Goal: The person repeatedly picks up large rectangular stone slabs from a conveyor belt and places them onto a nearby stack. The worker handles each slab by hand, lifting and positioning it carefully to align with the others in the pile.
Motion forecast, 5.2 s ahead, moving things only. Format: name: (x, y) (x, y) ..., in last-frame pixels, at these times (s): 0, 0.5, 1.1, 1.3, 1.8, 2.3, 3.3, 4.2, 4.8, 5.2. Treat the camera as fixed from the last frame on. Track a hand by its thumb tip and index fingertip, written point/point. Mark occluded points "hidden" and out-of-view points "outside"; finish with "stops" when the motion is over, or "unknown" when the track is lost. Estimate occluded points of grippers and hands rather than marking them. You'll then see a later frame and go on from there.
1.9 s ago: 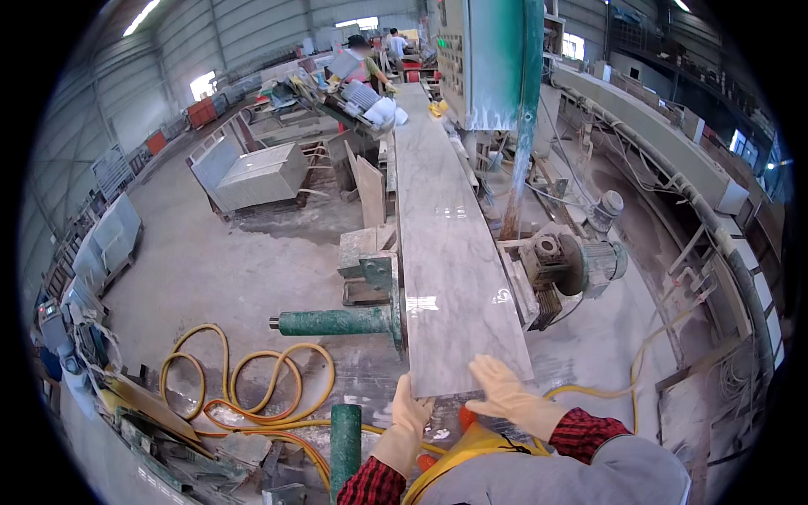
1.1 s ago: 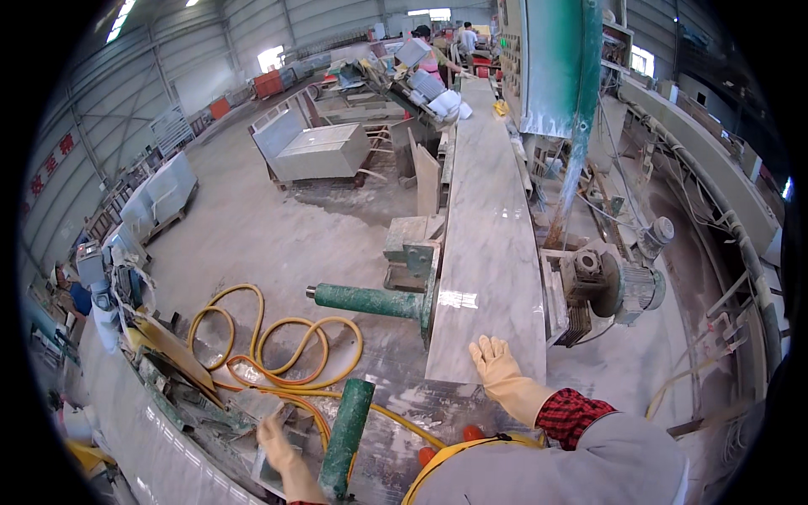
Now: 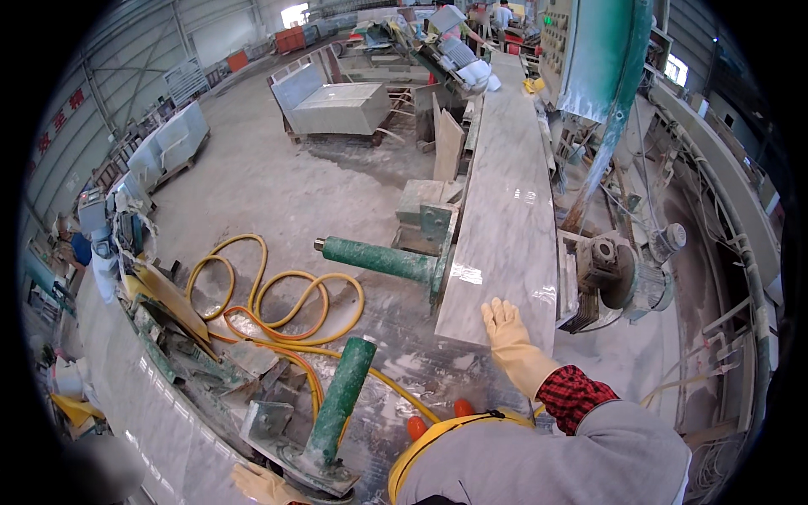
grey polished marble slab: (504, 263) (503, 255) (500, 254) (503, 251) (504, 248) (501, 250) (503, 246) (504, 246) (505, 239) (506, 238)
left hand: (247, 465)/(235, 468) (251, 467)/(238, 470) (257, 470)/(241, 471) (258, 470)/(242, 470) (260, 472)/(243, 472) (262, 472)/(247, 474) (267, 476)/(251, 476) (267, 479)/(251, 478) (292, 483)/(261, 489) (298, 484)/(264, 489)
right hand: (492, 333)/(487, 305) (495, 327)/(489, 301) (499, 326)/(491, 294) (502, 323)/(492, 292) (500, 315)/(493, 288) (474, 323)/(476, 292) (521, 314)/(520, 293) (498, 320)/(498, 292) (487, 317)/(480, 288) (486, 311)/(479, 281)

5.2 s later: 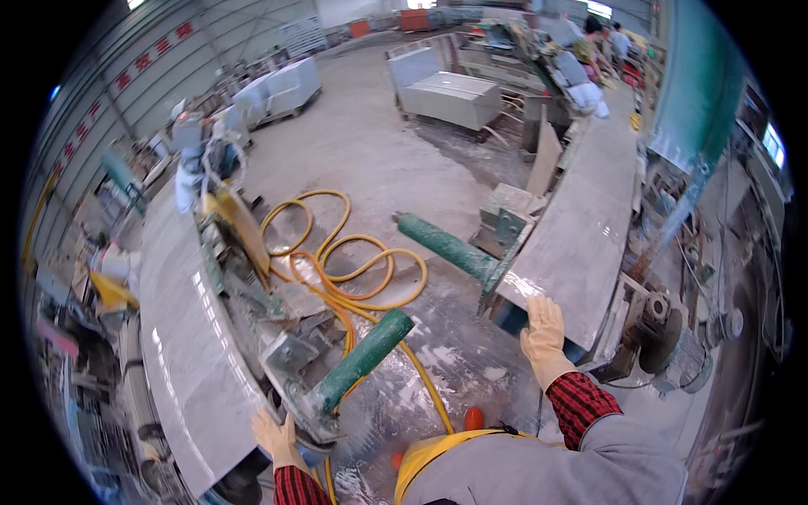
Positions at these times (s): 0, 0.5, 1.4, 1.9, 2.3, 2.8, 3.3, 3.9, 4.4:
grey polished marble slab: (569, 263) (537, 248) stops
grey polished marble slab: (208, 427) (216, 440) (207, 444) (209, 438) (199, 442) stops
left hand: (290, 418)/(258, 410) (301, 429)/(277, 409) (241, 481)/(229, 470) (220, 470)/(204, 458) (205, 439)/(186, 429) (213, 430)/(201, 415) (206, 452)/(194, 439) stops
right hand: (529, 328)/(532, 296) (494, 371)/(506, 342) (249, 391)/(241, 372) (249, 374)/(243, 354) (256, 380)/(250, 359) (255, 381)/(249, 361) stops

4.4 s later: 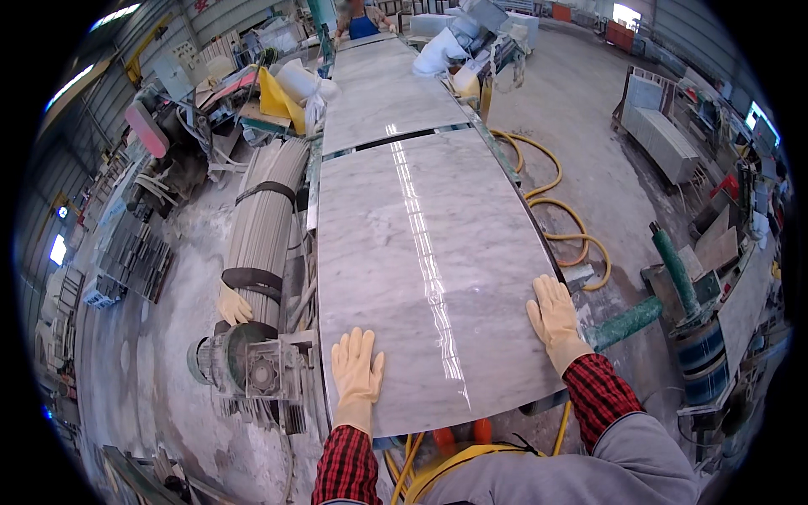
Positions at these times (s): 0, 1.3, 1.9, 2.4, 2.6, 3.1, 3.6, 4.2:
grey polished marble slab: (449, 355) (450, 361) (449, 364) (451, 369) (451, 368) (453, 369) (451, 373) (461, 376)
left hand: (380, 358)/(369, 334) (381, 363)/(369, 340) (381, 366)/(369, 341) (381, 366)/(368, 341) (383, 362)/(369, 338) (383, 353)/(368, 328) (384, 349)/(369, 326) (380, 339)/(367, 315)
right hand: (531, 305)/(539, 281) (534, 310)/(541, 285) (535, 313)/(543, 288) (528, 342)/(533, 318) (527, 343)/(531, 320) (494, 329)/(491, 313) (503, 376)/(498, 375) (510, 422)/(498, 430)

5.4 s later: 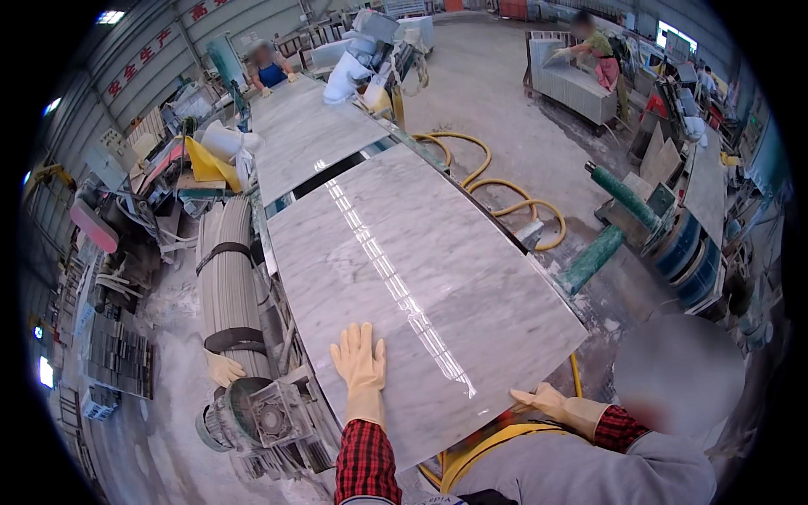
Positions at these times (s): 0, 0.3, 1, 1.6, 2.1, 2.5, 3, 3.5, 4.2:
grey polished marble slab: (454, 360) (457, 361) (458, 358) (456, 362) (476, 367) (553, 310) (667, 264) (671, 297) (683, 273)
left hand: (381, 345)/(366, 326) (381, 344)/(366, 326) (380, 349)/(370, 336) (395, 345)/(378, 345) (402, 378)/(375, 381) (466, 335)/(435, 337) (629, 254)/(621, 269) (650, 271)/(635, 281) (653, 260)/(647, 274)
right hand: (512, 394)/(516, 408) (519, 392)/(517, 405) (514, 394)/(521, 411) (510, 399)/(512, 414) (520, 432)/(498, 426) (573, 361)/(563, 353) (692, 274)/(689, 281) (697, 297)/(690, 307) (689, 321)/(680, 331)

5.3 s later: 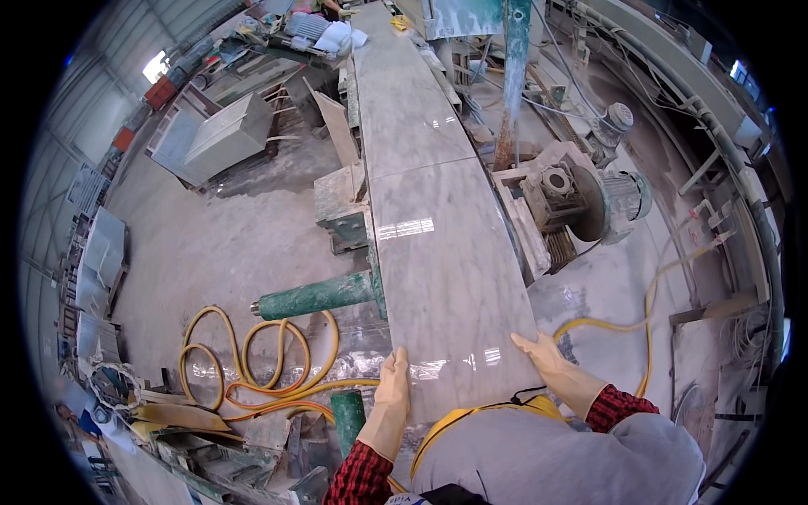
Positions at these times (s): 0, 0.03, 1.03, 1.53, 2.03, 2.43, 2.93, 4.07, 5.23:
grey polished marble slab: (452, 278) (452, 277) (447, 268) (447, 328) (448, 348) (455, 347) (463, 327) (453, 318) (426, 303)
left hand: (401, 349)/(407, 350) (401, 348)/(407, 349) (408, 348)/(420, 350) (406, 379)/(423, 372) (404, 387)/(411, 371) (376, 471)/(379, 456) outside outside outside
right hand: (513, 336)/(513, 331) (512, 336)/(513, 331) (519, 323)/(520, 324) (517, 326)/(536, 295) (478, 351)/(458, 330) (473, 335)/(453, 321) (480, 317)/(460, 308) (465, 325)/(450, 321) (417, 402)/(411, 398)

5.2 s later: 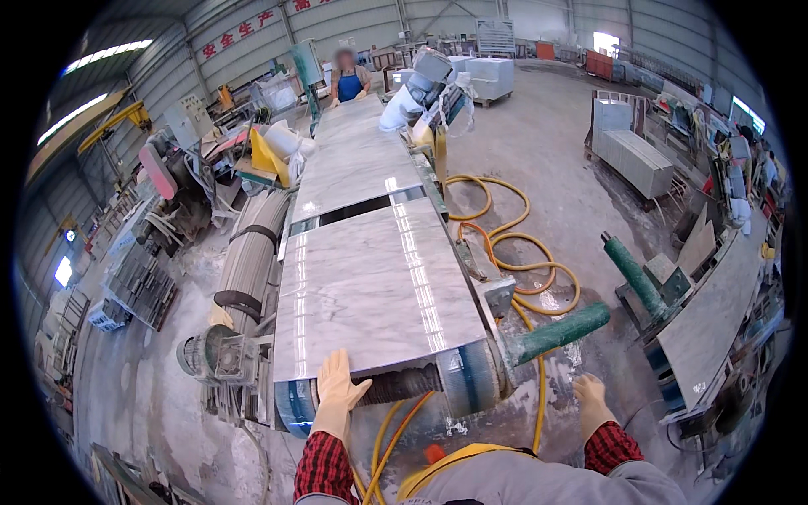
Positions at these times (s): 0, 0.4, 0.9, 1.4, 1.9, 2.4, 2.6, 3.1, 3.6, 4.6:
grey polished marble slab: (376, 318) (372, 327) (368, 325) (368, 334) (366, 333) (363, 335) (371, 340) (363, 337) (362, 339) (333, 347)
left hand: (367, 380)/(343, 350) (363, 386)/(343, 347) (359, 390)/(340, 353) (331, 364)/(320, 344) (330, 353)/(317, 333) (329, 354)/(317, 334) unknown
right hand: (579, 378)/(577, 374) (471, 349)/(474, 328) (435, 317)/(437, 292) (435, 318)/(438, 294) (441, 310)/(442, 297) (441, 305)/(439, 283) (441, 305)/(440, 284) (442, 307)/(440, 286) (444, 307)/(443, 286) (369, 337)/(359, 325)

